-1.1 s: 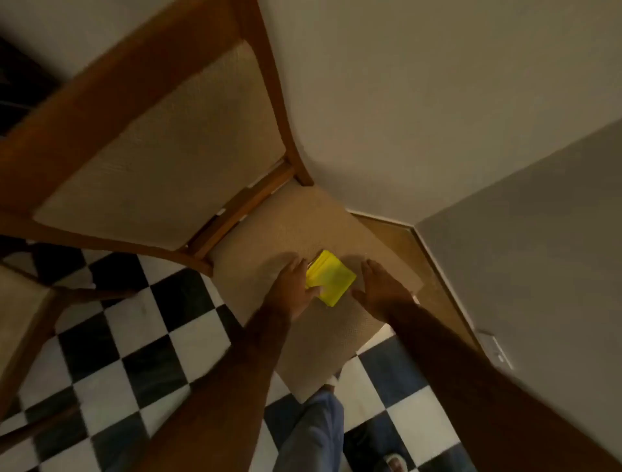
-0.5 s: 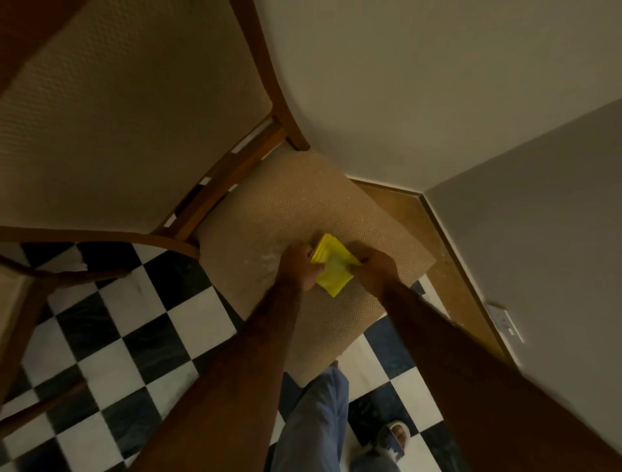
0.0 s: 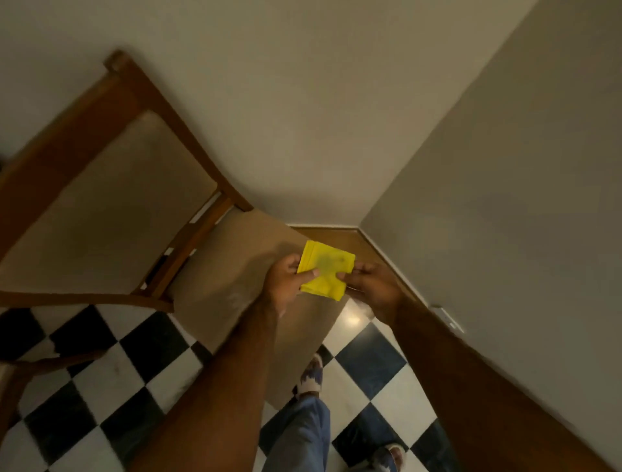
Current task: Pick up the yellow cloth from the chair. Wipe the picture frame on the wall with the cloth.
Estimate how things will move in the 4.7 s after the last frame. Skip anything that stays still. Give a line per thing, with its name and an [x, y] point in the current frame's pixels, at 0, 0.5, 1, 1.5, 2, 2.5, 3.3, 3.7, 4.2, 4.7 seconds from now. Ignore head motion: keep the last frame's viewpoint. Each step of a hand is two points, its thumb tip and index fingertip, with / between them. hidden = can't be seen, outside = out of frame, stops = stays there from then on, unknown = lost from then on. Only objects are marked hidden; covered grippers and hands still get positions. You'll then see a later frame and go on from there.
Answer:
folded yellow cloth: [326, 270] [593, 253] hidden hidden hidden hidden hidden hidden hidden hidden
left hand: [321, 275]/[317, 267] [580, 243]/[566, 230] unknown
right hand: [342, 276]/[341, 267] outside/[617, 247] unknown

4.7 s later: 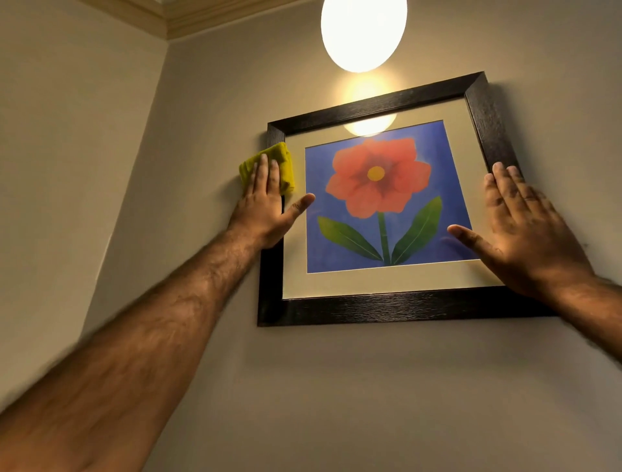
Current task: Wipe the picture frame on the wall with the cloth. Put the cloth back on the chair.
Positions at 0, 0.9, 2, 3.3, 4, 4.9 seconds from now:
folded yellow cloth: [267, 170] [265, 237] [269, 254] [136, 360] hidden hidden
left hand: [309, 197]/[270, 162] [309, 267]/[267, 221] [261, 248]/[267, 236] [115, 352]/[111, 339] unknown
right hand: [458, 227]/[497, 174] [457, 227]/[498, 175] [456, 227]/[497, 176] [144, 372]/[161, 369] outside unknown

